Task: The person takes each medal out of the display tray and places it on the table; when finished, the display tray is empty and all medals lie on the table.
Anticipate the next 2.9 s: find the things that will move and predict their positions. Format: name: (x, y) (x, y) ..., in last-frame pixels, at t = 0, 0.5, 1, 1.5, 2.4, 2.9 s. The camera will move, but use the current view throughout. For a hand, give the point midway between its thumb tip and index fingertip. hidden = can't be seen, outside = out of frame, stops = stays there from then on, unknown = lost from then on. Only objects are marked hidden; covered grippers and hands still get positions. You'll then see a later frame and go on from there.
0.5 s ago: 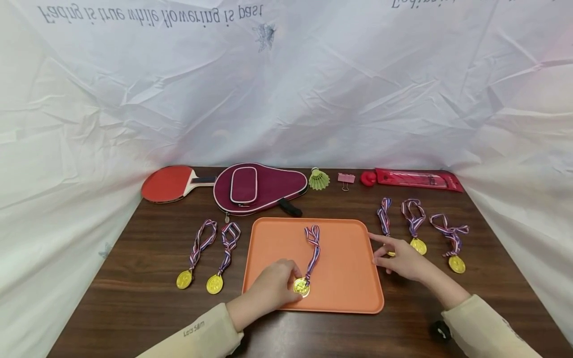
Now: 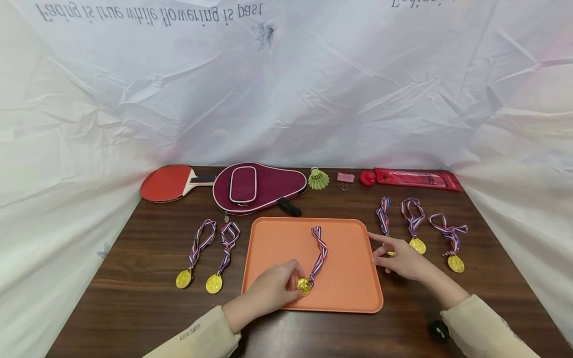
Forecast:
gold medal with striped ribbon: (304, 285) (305, 281) (286, 258) (221, 229) (159, 259) (157, 272)
left hand: (304, 289) (306, 283) (285, 262) (218, 234) (153, 260) (151, 273)

